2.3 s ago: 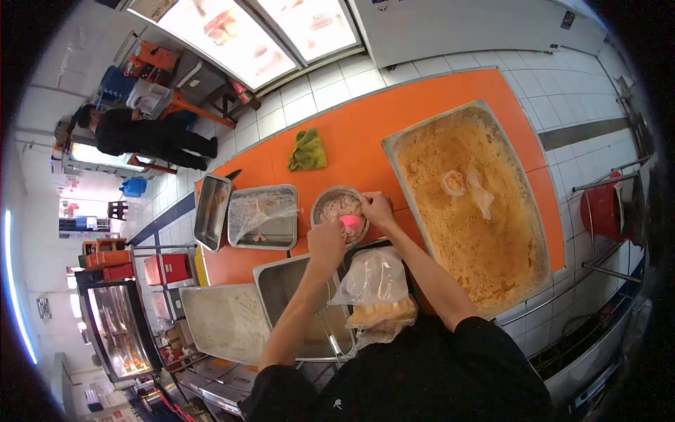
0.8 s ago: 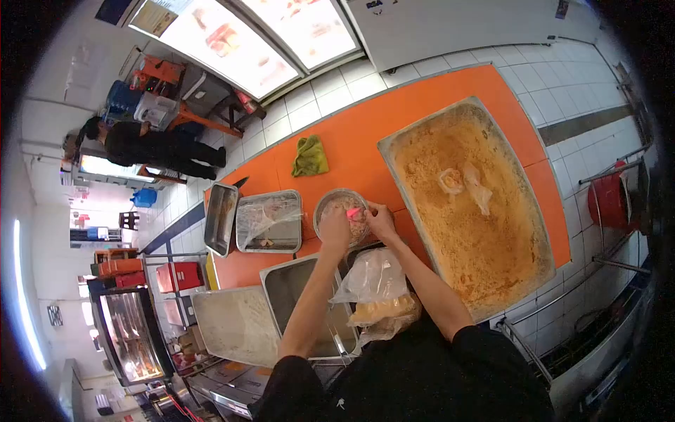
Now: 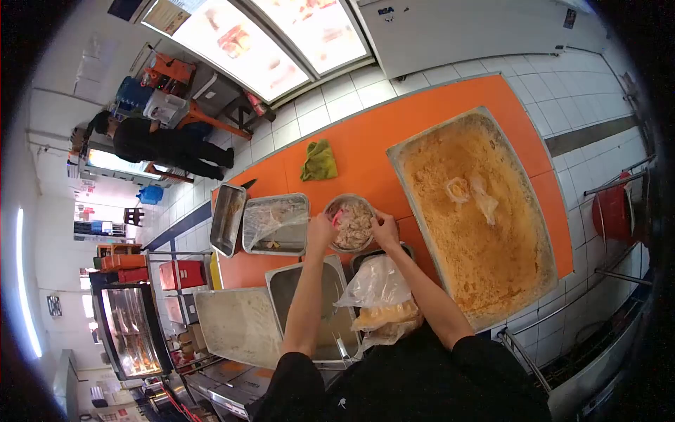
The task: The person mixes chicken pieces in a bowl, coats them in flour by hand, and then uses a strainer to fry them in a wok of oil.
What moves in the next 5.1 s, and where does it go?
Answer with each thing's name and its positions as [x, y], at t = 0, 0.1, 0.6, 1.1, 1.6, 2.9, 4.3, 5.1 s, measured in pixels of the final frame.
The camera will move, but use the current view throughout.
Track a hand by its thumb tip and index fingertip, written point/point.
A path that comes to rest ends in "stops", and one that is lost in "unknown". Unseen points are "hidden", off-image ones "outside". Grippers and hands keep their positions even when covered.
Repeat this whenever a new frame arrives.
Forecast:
round metal bowl: [349, 222] [350, 222] [350, 221] [349, 223] [349, 223] [350, 224] [221, 319] [227, 314]
pink plastic scoop: [336, 218] [341, 215] [345, 218] [340, 230] [348, 222] [341, 224] [243, 276] [256, 296]
raw chicken pieces: [352, 227] [352, 227] [352, 227] [352, 227] [352, 227] [354, 227] [222, 334] [240, 322]
left hand: [331, 223]/[326, 221] [336, 225]/[335, 217] [336, 229]/[338, 227] [330, 235]/[329, 232] [339, 233]/[339, 229] [331, 233]/[330, 229] [206, 342]/[202, 333] [222, 348]/[221, 343]
right hand: [370, 218]/[370, 207] [372, 218]/[372, 206] [373, 218]/[372, 208] [371, 217]/[369, 207] [374, 219]/[372, 209] [371, 222]/[376, 212] [209, 331]/[210, 322] [220, 319]/[207, 308]

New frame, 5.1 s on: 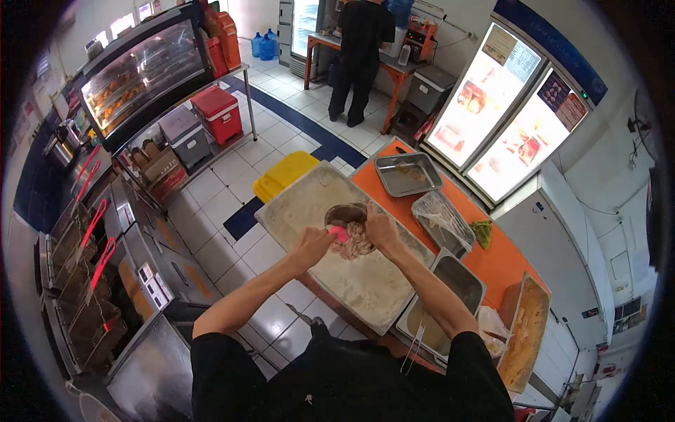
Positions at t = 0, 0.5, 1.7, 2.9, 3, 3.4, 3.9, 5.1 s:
round metal bowl: [347, 222] [359, 202] [498, 250] [491, 277] stops
pink plastic scoop: [337, 233] [348, 226] [486, 284] stops
plastic bag of white flour: [481, 318] [481, 318] [481, 318] [481, 318] [481, 315] [477, 317] [525, 292] [323, 237]
left hand: [323, 243]/[330, 238] [328, 241]/[339, 230] [405, 295]/[411, 287] [455, 321]/[462, 312] [453, 323]/[460, 313] [450, 326]/[456, 317] [458, 309]/[462, 296] [339, 218]/[329, 203]
right hand: [370, 224]/[373, 202] [385, 205]/[386, 179] [506, 264]/[499, 264] [502, 329]/[503, 329] [502, 329]/[505, 328] [500, 326]/[503, 326] [552, 295]/[551, 291] [343, 246]/[333, 241]

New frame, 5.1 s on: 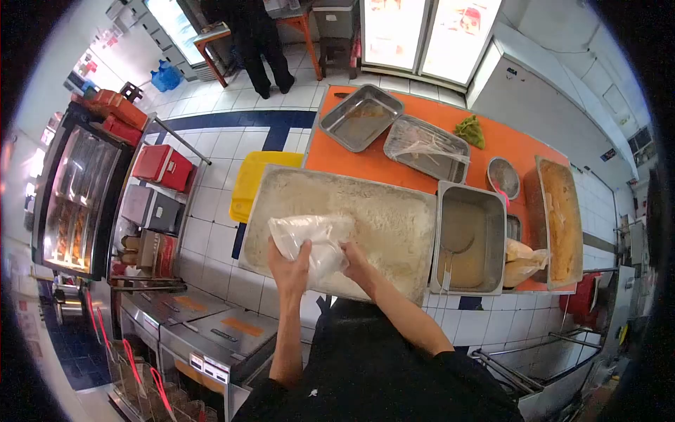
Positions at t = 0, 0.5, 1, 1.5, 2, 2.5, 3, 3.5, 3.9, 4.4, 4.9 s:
plastic bag of white flour: [312, 243] [300, 256] [313, 257] [297, 264] [318, 223] [530, 196] [523, 227] stops
left hand: [307, 241]/[289, 229] [299, 247]/[282, 236] [310, 255]/[292, 243] [260, 285]/[272, 271] [287, 270]/[302, 253] [370, 258]/[365, 243] [386, 263]/[379, 252] [400, 249]/[397, 246] [380, 239]/[385, 239] [377, 263]/[373, 264] [392, 233]/[393, 217]
right hand: [336, 242]/[324, 241] [325, 258]/[315, 260] [341, 252]/[331, 252] [321, 232]/[323, 235] [315, 194]/[321, 193] [561, 177]/[559, 179] [545, 224]/[545, 220] [504, 235]/[505, 224] [391, 230]/[383, 224] [385, 250]/[383, 247] [394, 245]/[402, 243]

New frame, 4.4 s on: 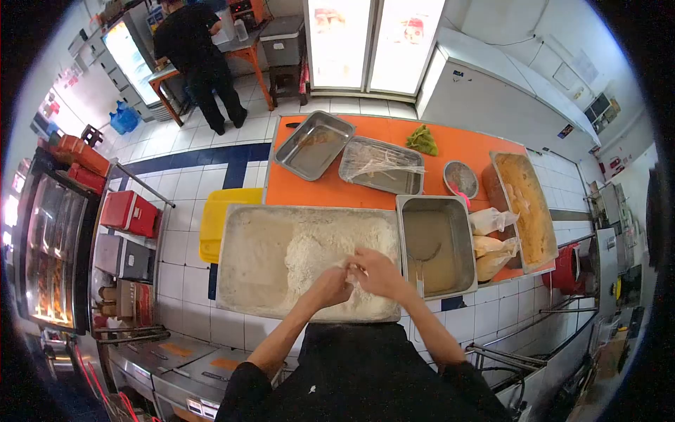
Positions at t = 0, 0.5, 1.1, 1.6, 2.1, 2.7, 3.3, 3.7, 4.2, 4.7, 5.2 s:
left hand: [348, 284]/[344, 286] [357, 254]/[355, 239] [354, 251]/[358, 237] [334, 257]/[345, 256] [354, 262]/[356, 261] [334, 251]/[341, 241] [334, 245]/[346, 243] [319, 239]/[336, 235] [312, 252]/[309, 238] [302, 248]/[298, 236] [333, 280]/[327, 263]
right hand: [353, 272]/[350, 269] [360, 266]/[368, 262] [364, 274]/[373, 264] [349, 286]/[354, 274] [357, 262]/[359, 255] [335, 288]/[348, 282] [334, 270]/[344, 270] [313, 300]/[320, 301] [362, 290]/[369, 293] [370, 288]/[374, 292] [371, 288]/[375, 293]

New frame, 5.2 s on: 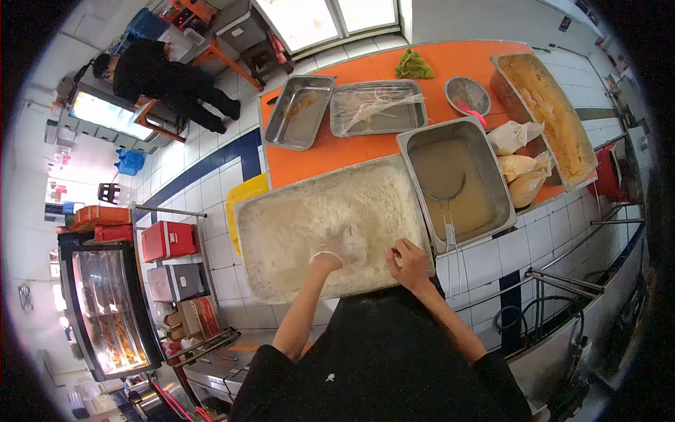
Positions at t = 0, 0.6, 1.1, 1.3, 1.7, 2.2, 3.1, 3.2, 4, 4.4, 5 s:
raw chicken pieces: hidden [343, 227] [362, 242] [376, 247] [378, 251] [365, 237] [349, 252] [368, 247] [368, 247] [390, 258] [358, 233]
left hand: [354, 247]/[345, 230] [346, 249]/[345, 234] [335, 211]/[331, 203] [362, 225]/[357, 216] [382, 247]/[382, 236] [360, 234]/[366, 228] [341, 254]/[344, 236] [317, 256]/[319, 247] [377, 215]/[374, 208] [385, 255]/[394, 239] [355, 245]/[349, 219]
right hand: [391, 250]/[397, 253] [393, 247]/[399, 251] [396, 247]/[401, 250] [400, 246]/[402, 249] [408, 244]/[406, 251] [409, 244]/[408, 249] [409, 243]/[408, 248] [409, 243]/[407, 248] [419, 246]/[416, 250] [420, 245]/[415, 249] [392, 253]/[399, 250]

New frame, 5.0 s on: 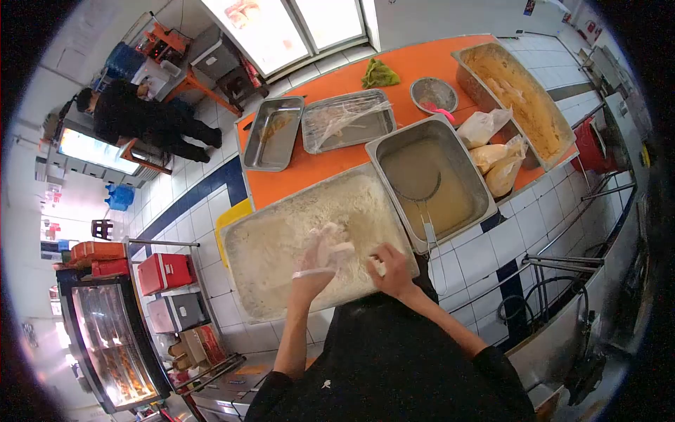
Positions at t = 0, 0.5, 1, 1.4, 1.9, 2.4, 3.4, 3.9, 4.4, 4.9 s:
raw chicken pieces: [335, 243] [333, 231] [343, 246] [349, 257] [348, 258] [347, 247] [353, 246] [359, 253] [349, 232] [359, 222]
left hand: [335, 255]/[326, 230] [312, 243]/[317, 231] [339, 224]/[331, 219] [350, 248]/[350, 237] [334, 234]/[330, 217] [351, 249]/[347, 240] [356, 254]/[351, 233] [349, 270]/[348, 266] [358, 241]/[353, 229] [363, 242]/[358, 229]
right hand: [370, 258]/[377, 254] [317, 282]/[319, 276] [373, 262]/[380, 259] [385, 255]/[388, 256] [385, 255]/[387, 255] [387, 254]/[388, 255] [391, 252]/[391, 253] [388, 256]/[389, 255] [396, 250]/[395, 252] [395, 250]/[393, 253]

